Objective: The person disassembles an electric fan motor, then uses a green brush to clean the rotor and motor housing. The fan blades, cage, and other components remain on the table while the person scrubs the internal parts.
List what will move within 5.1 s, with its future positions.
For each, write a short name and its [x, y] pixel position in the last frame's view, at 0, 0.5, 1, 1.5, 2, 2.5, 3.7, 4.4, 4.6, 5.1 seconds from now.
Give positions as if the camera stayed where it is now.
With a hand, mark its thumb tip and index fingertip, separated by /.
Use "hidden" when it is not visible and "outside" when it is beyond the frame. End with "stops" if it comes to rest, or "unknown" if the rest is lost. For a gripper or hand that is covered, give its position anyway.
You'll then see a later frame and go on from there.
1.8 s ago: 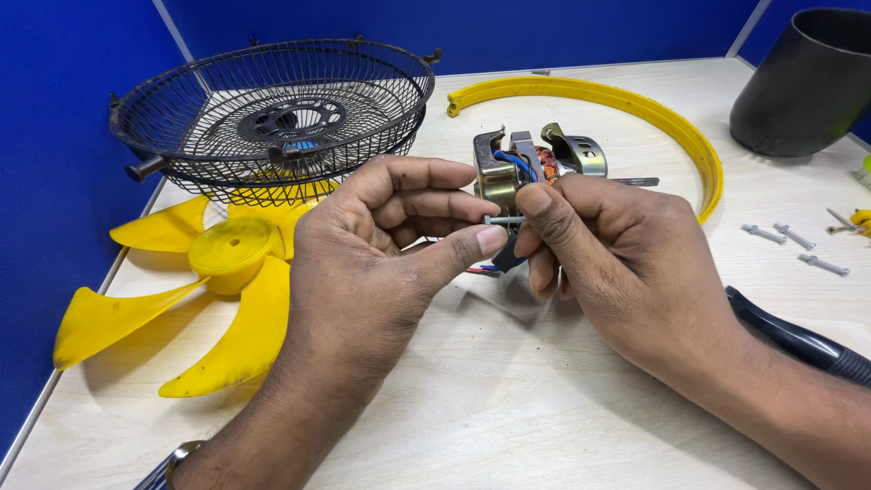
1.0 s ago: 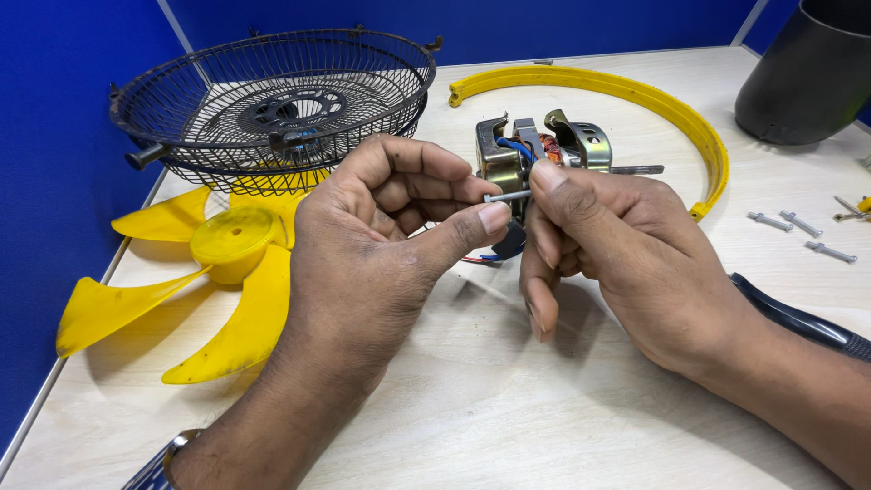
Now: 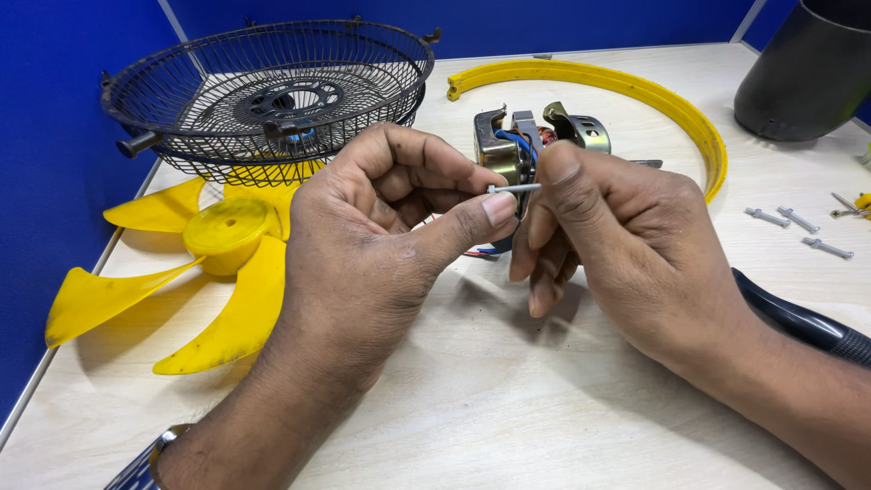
silver bolt with nut: [513, 188] [501, 186] [503, 181] [496, 181] [507, 187] [505, 189] [494, 187] stops
left hand: [500, 206]/[469, 171] [492, 201]/[461, 174] [487, 198]/[457, 171] [485, 196]/[455, 170] [492, 206]/[463, 179] [494, 202]/[461, 175] [485, 196]/[452, 173] [496, 208]/[465, 180] stops
right hand: [560, 167]/[530, 244] [542, 187]/[526, 198] [541, 193]/[537, 174] [552, 187]/[542, 163] [574, 158]/[540, 192] [555, 167]/[526, 207] [541, 198]/[530, 199] [552, 175]/[527, 201] [548, 187]/[522, 216] [546, 185]/[525, 207]

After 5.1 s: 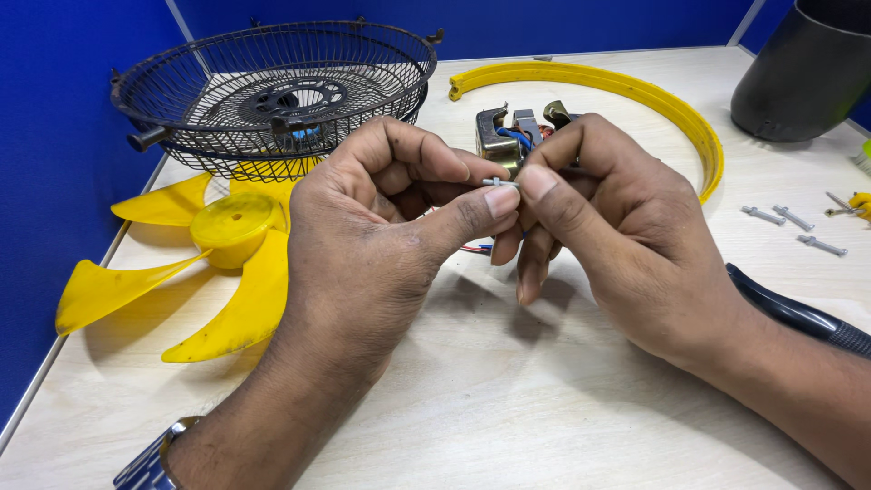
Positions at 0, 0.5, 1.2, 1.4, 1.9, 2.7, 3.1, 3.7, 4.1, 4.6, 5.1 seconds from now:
silver bolt with nut: [501, 182] [498, 177] [529, 200] [539, 221] [750, 202] [786, 260] stops
left hand: [502, 196]/[471, 169] [496, 192]/[463, 165] [522, 214]/[473, 192] [531, 232]/[481, 216] [519, 247]/[495, 170] [522, 254]/[504, 217] [517, 246]/[499, 234] [469, 196]/[453, 201] [450, 165]/[439, 181] [451, 152]/[440, 168] [455, 151]/[446, 163]
right hand: [547, 178]/[525, 200] [534, 192]/[529, 191] [576, 227]/[579, 204] [572, 252]/[571, 232] [780, 210]/[790, 217] [845, 243]/[855, 241] [558, 422]/[559, 411] outside/[258, 406] outside/[322, 356] outside/[298, 366] [301, 456]/[301, 340]

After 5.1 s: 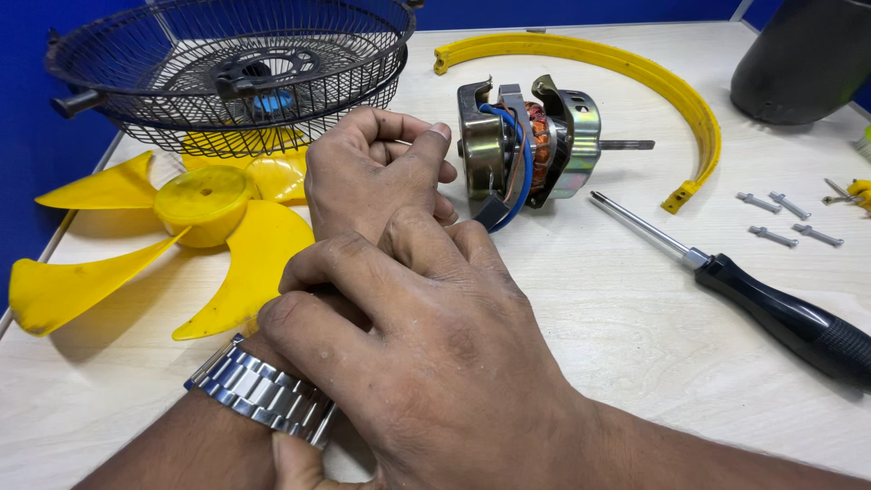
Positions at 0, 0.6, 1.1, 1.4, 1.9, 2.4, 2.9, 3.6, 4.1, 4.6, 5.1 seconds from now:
motor stator with copper coils and wires: [504, 147] [504, 147] [504, 147] [504, 147] [497, 143] [505, 155] [500, 164] [486, 162] [487, 153] stops
metal motor end housing: [572, 142] [572, 142] [572, 142] [572, 142] [575, 140] [583, 149] [599, 144] [630, 118] [606, 128] [618, 113] [655, 76]
silver rotor with shaft: [614, 144] [614, 144] [614, 144] [614, 144] [616, 152] [573, 153] [578, 147] [600, 122] [581, 136] [589, 126] [612, 88]
left hand: [441, 129]/[432, 141] [442, 129]/[430, 136] [451, 130]/[424, 123] [461, 134]/[428, 108] [515, 184]/[436, 72] [502, 166]/[462, 101] [473, 132]/[440, 104] [463, 141]/[437, 92] [458, 156]/[440, 99] [456, 139]/[449, 102] [473, 152]/[428, 56]
right hand: [283, 449]/[280, 327] [240, 467]/[206, 344] [268, 418]/[184, 418] [355, 405]/[280, 295] [547, 210]/[597, 90] [540, 229]/[573, 88] [575, 216]/[615, 82] [612, 175]/[651, 49] [605, 199]/[614, 65] [625, 186]/[615, 62] [655, 141]/[671, 38]

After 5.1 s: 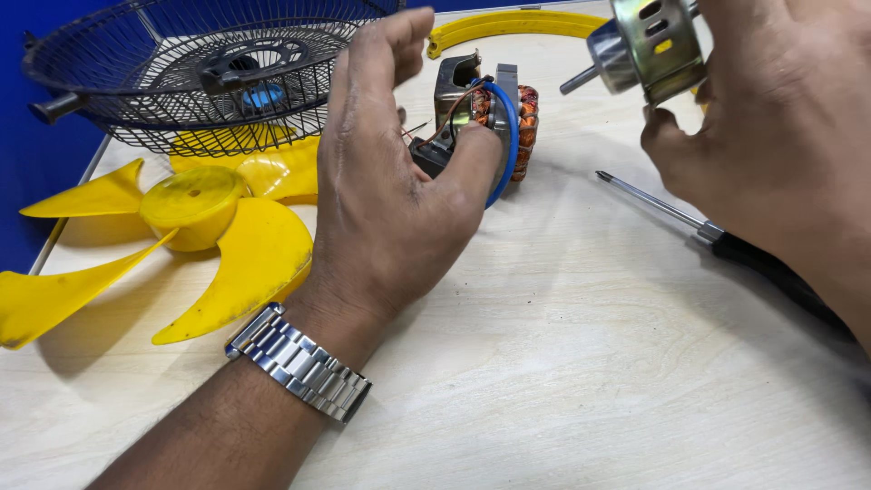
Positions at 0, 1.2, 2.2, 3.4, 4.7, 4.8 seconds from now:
metal motor end housing: [660, 41] [656, 31] [667, 5] [594, 118] [611, 75] [611, 75]
silver rotor with shaft: [615, 59] [532, 33] outside [521, 96] [480, 183] [486, 200]
left hand: [476, 126]/[425, 27] [477, 28]/[479, 26] outside [465, 70]/[482, 80] [519, 215]/[481, 159] [524, 227]/[492, 175]
right hand: [662, 111]/outside [597, 111]/[636, 32] [638, 79]/[667, 41] [630, 152]/[665, 49] [518, 202]/[513, 181] [523, 208]/[519, 190]

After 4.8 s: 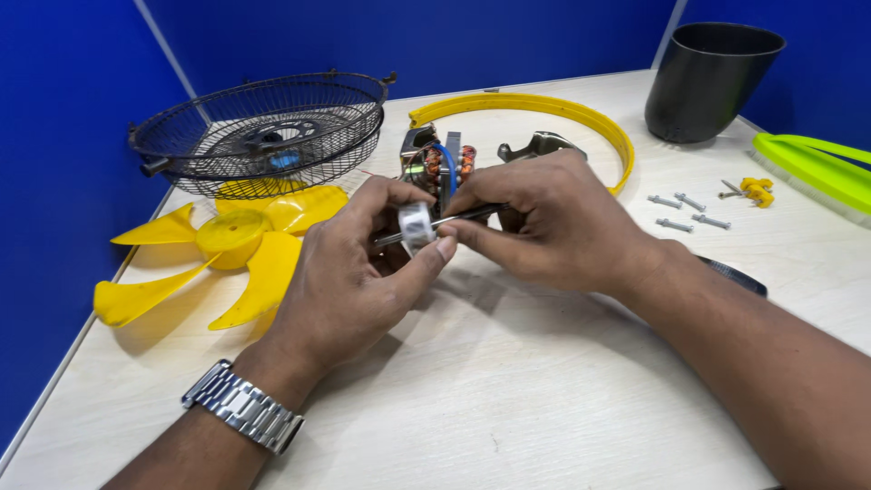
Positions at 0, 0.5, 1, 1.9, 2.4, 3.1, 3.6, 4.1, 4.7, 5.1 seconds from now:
silver rotor with shaft: [418, 227] [404, 223] [410, 207] [409, 157] [436, 177] [403, 180] [408, 134] [411, 137] [413, 151] [405, 148]
green scrub brush: [821, 174] [821, 174] [821, 174] [841, 117] [847, 99] [608, 129] [508, 129] [521, 145] [538, 118] [553, 103]
left hand: [447, 246]/[428, 211] [413, 253]/[411, 210] [418, 249]/[417, 200] [440, 155]/[426, 128] [467, 188]/[453, 157] [427, 178]/[414, 167] [406, 119]/[429, 123] [417, 126]/[437, 125] [371, 114]/[435, 148] [373, 109]/[434, 133]
right hand: [448, 233]/[446, 221] [446, 230]/[458, 207] [471, 222]/[453, 169] [461, 150]/[454, 118] [787, 91]/[843, 59] [607, 125]/[648, 59] [502, 136]/[497, 22] [510, 148]/[507, 43] [515, 120]/[515, 20] [526, 97]/[545, 24]

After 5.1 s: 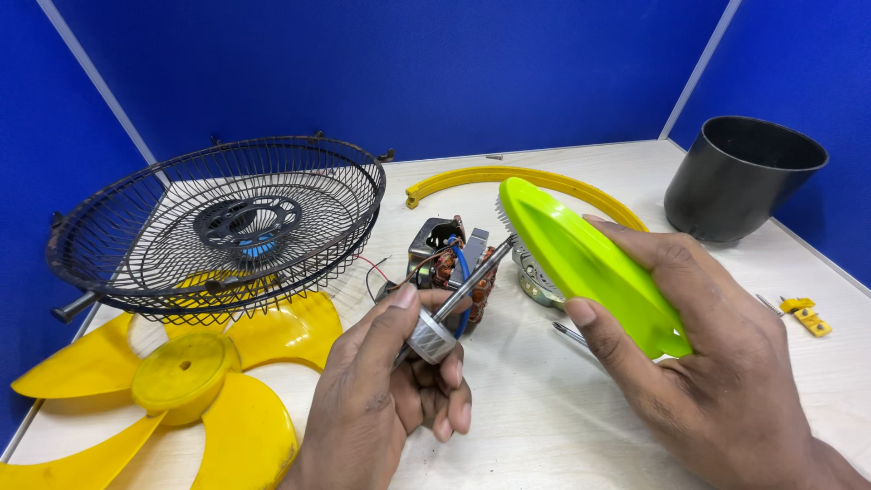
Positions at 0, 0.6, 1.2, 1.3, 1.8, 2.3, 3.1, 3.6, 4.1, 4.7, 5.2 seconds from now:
silver rotor with shaft: [430, 335] [451, 337] [461, 348] [463, 345] [458, 341] [448, 330] [450, 336] [442, 339] [426, 350] [408, 351] [403, 362]
green scrub brush: [588, 269] [579, 286] [535, 346] [555, 324] [592, 291] [580, 310] [547, 333] [534, 346] [560, 330] [539, 406] [508, 390]
left hand: [395, 298]/[459, 306] [486, 364]/[465, 317] [496, 368]/[436, 319] [500, 369]/[441, 322] [490, 365]/[433, 323] [483, 355]/[433, 311] [415, 305]/[461, 328] [402, 299]/[466, 336] [394, 313]/[456, 354] [378, 297]/[431, 343] [379, 293]/[436, 327]
right hand: [580, 310]/[600, 231] [575, 335]/[583, 241] [545, 389]/[539, 290] [561, 373]/[559, 277] [584, 336]/[599, 252] [576, 359]/[577, 281] [552, 382]/[546, 283] [541, 395]/[532, 295] [559, 382]/[569, 278] [547, 453]/[525, 351] [511, 445]/[508, 340]

